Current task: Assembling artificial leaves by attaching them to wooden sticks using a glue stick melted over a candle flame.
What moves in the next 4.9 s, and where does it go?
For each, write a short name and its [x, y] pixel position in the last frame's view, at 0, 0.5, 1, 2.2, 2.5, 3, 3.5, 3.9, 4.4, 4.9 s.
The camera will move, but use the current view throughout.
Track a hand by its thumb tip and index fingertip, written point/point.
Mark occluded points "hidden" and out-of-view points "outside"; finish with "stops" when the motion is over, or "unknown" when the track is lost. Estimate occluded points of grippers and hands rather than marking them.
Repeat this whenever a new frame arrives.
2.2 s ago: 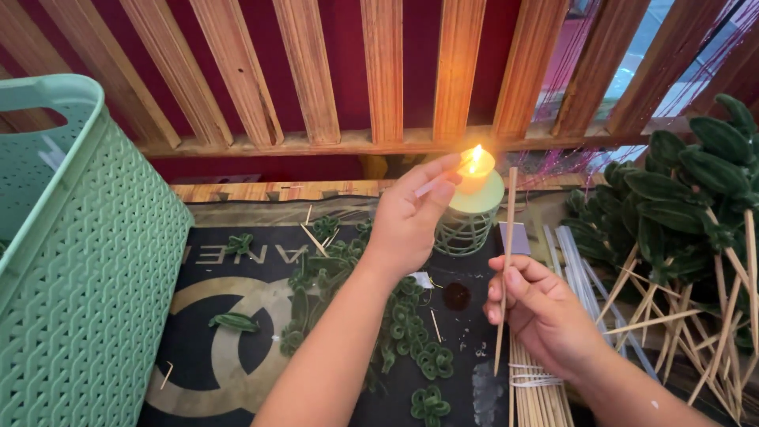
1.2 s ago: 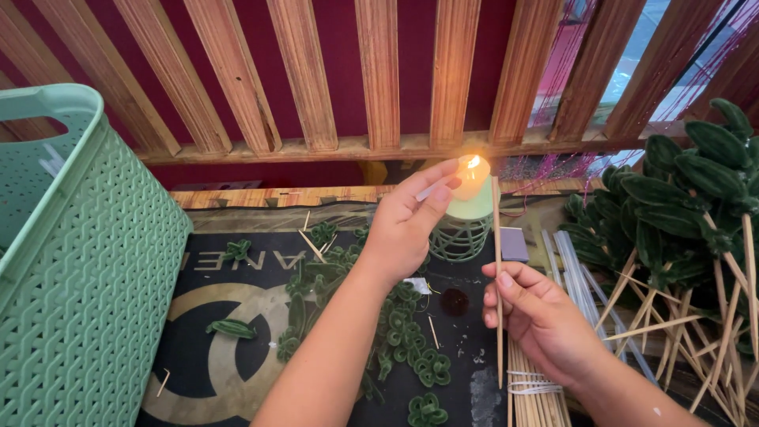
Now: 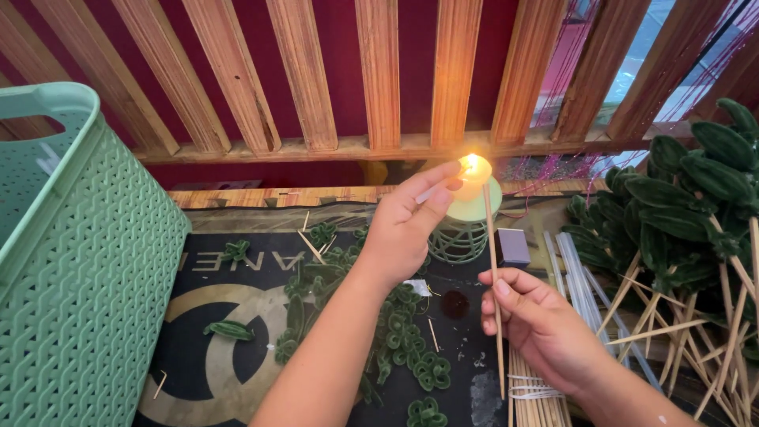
translucent glue stick: [436, 186] [435, 189] [437, 189] [436, 190] [408, 178] [358, 273] [374, 290] [383, 294] [403, 284] [393, 310]
wooden skewer: [495, 288] [492, 292] [494, 292] [488, 303] [482, 312] [460, 363] [460, 371] [461, 368] stops
left hand: [447, 192]/[459, 168] [446, 193]/[458, 168] [446, 194]/[456, 169] [453, 198]/[458, 168] [413, 182]/[423, 166] [393, 265]/[366, 269] [398, 276]/[380, 293] [401, 281]/[389, 294] [399, 291]/[405, 301] [405, 298]/[398, 314]
right hand: [498, 285]/[480, 281] [495, 288]/[477, 285] [496, 288]/[479, 284] [494, 296]/[477, 289] [484, 316]/[468, 298] [459, 368]/[441, 332] [457, 376]/[439, 340] [459, 373]/[441, 335] stops

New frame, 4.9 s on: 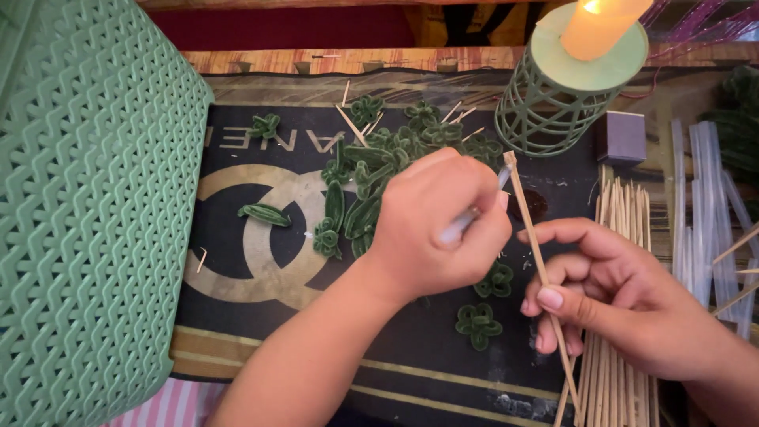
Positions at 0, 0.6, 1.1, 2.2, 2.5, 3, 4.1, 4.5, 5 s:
translucent glue stick: [473, 210] [441, 193] [413, 168] [428, 163] [473, 175] [509, 201] [411, 146] [438, 152] [463, 161]
wooden skewer: [544, 282] [543, 280] [620, 254] [600, 227] [602, 224] [617, 224] [587, 242] [587, 246] [615, 252]
green pipe-cleaner leaf: hidden hidden hidden [480, 219] [525, 248] [566, 254] [474, 196] [493, 202] [527, 212]
left hand: [491, 195]/[481, 216] [474, 191]/[444, 181] [466, 171]/[459, 162] [487, 175]/[443, 167] [548, 223]/[488, 198] [563, 264]/[523, 231] [466, 190]/[422, 181] [485, 191]/[450, 178] [524, 205]/[476, 208]
right hand: [544, 295]/[522, 243] [545, 298]/[518, 248] [624, 276]/[599, 202] [602, 221]/[567, 199] [586, 240]/[577, 217] [583, 246]/[585, 216] [582, 234]/[552, 239] [575, 242]/[547, 238] [578, 252]/[562, 222]

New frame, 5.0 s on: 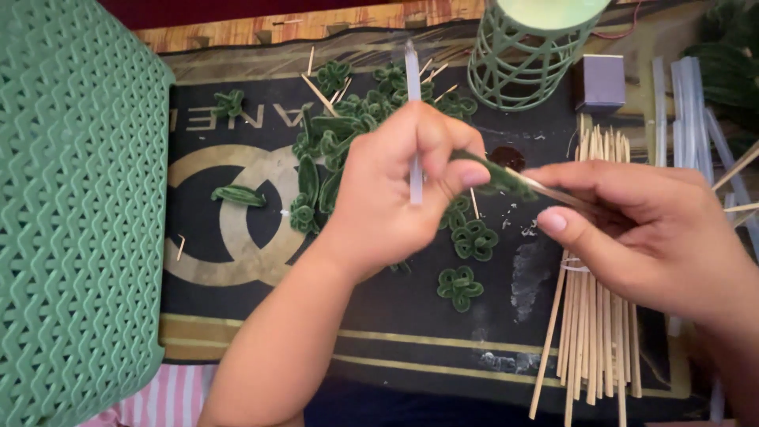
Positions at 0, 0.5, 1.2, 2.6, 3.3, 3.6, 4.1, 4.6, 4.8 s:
translucent glue stick: [415, 122] [439, 163] [436, 156] [431, 155] [273, 95] outside outside outside outside
wooden skewer: [587, 208] [607, 211] [600, 222] [593, 229] [648, 183] [726, 138] [711, 118] [643, 144] [634, 148]
green pipe-cleaner leaf: [492, 173] [520, 203] [504, 215] [504, 229] [511, 125] outside outside outside outside
left hand: [483, 165]/[432, 172] [515, 196]/[473, 219] [513, 219]/[444, 208] [476, 220]/[426, 198] [303, 66]/[322, 45] outside outside outside outside
right hand: [549, 211]/[533, 181] [528, 251]/[566, 213] [536, 240]/[583, 232] [544, 257]/[571, 233] [609, 185]/[584, 154] [731, 113]/[742, 68] [722, 108]/[705, 61] [649, 124]/[640, 80] [640, 127]/[628, 86]

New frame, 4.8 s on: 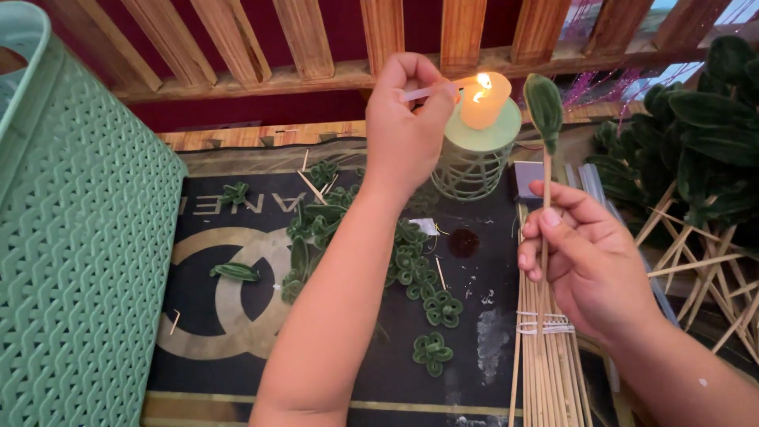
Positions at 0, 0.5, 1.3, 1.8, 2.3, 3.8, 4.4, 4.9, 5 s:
translucent glue stick: [439, 89] [443, 88] [447, 87] [449, 88] [448, 89] [531, 165] [539, 178] [545, 185] [537, 183]
wooden skewer: [546, 231] [539, 235] [539, 233] [539, 234] [538, 234] [572, 211] [567, 214] stops
green pipe-cleaner leaf: [544, 109] [536, 114] [538, 113] [536, 112] [536, 112] [588, 75] [575, 78] stops
left hand: [449, 86]/[436, 87] [452, 87]/[445, 80] [456, 88]/[450, 81] [458, 88]/[452, 85] [458, 89]/[451, 84] [568, 161]/[546, 169] [562, 160]/[537, 185] [547, 193]/[531, 197] [548, 188]/[532, 192]
right hand: [546, 217]/[535, 188] [540, 219]/[528, 192] [540, 218]/[527, 192] [539, 218]/[526, 191] [539, 220]/[526, 193] [577, 201]/[567, 191] [570, 207]/[562, 195] [569, 211]/[569, 201] [571, 213]/[573, 201]

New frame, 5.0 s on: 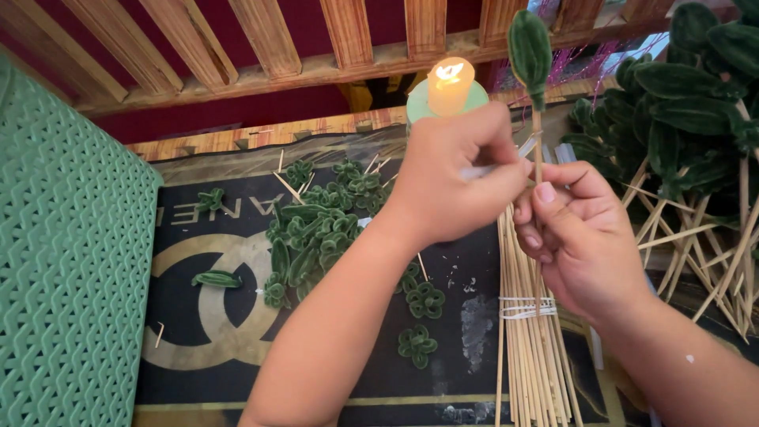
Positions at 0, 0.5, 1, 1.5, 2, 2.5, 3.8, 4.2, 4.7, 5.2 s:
translucent glue stick: [500, 165] [491, 149] [493, 147] [220, 210] [277, 302] [179, 312] [388, 209] [383, 213] [379, 213] [263, 127]
wooden skewer: [538, 197] [545, 196] [547, 197] [533, 215] [501, 242] [488, 243] [492, 259] [487, 268] [488, 274] [508, 230]
green pipe-cleaner leaf: [530, 53] [539, 47] [541, 47] [530, 85] [434, 130] [403, 161] hidden [413, 273] [406, 285] [406, 207]
green pipe-cleaner leaf: hidden hidden hidden hidden hidden [276, 298] [434, 250] [439, 260] [438, 265] [462, 195]
left hand: [512, 169]/[496, 174] [537, 154]/[499, 152] [521, 154]/[494, 154] [229, 200]/[274, 175] [328, 314]/[293, 312] [244, 310]/[216, 329] [426, 244]/[400, 232] [427, 251]/[395, 227] [427, 252]/[393, 227] [272, 151]/[307, 136]
right hand: [541, 192]/[542, 180] [545, 194]/[548, 175] [550, 192]/[548, 175] [539, 204]/[535, 197] [498, 238]/[490, 227] [483, 245]/[465, 234] [461, 268]/[481, 257] [464, 271]/[506, 282] [467, 278]/[509, 287] [492, 250]/[493, 228]

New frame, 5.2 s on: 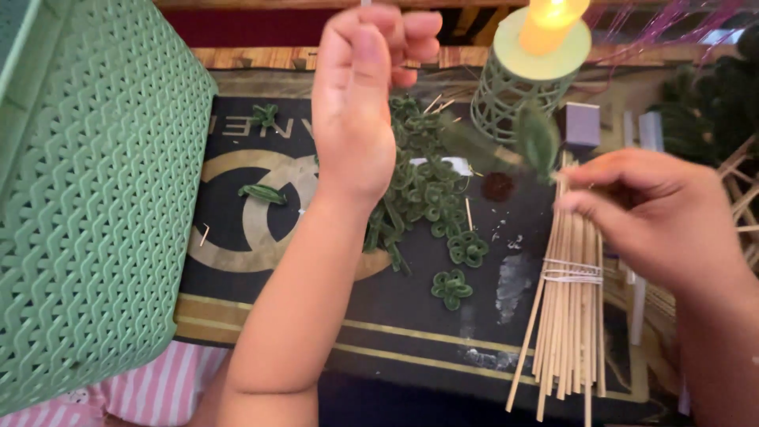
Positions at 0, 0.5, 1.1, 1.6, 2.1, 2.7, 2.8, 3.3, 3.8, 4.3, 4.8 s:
translucent glue stick: [365, 7] outside [493, 17] [489, 19] [493, 18] [495, 18] [494, 18] [494, 17] [618, 72] [639, 94] [624, 89]
wooden skewer: [581, 184] [659, 120] [653, 116] [645, 118] [643, 118] [642, 118] [640, 118] [644, 116] [661, 109] [652, 115] [665, 117]
green pipe-cleaner leaf: [472, 145] outside outside outside outside outside outside outside outside outside outside
green pipe-cleaner leaf: [537, 140] [696, 17] [692, 22] [683, 26] [680, 27] [678, 28] [678, 28] [682, 26] [706, 11] [688, 17] [705, 15]
left hand: [372, 36]/[406, 30] outside outside outside outside outside outside outside [636, 74]/[628, 76] [635, 87]/[616, 109] [645, 84]/[623, 85]
right hand: [557, 203]/[564, 180] [653, 122]/[661, 93] [646, 119]/[655, 94] [639, 121]/[649, 96] [638, 123]/[647, 98] [636, 124]/[645, 99] [637, 123]/[646, 99] [638, 121]/[647, 96] [653, 112]/[659, 88] [648, 121]/[654, 95] [661, 122]/[668, 95]

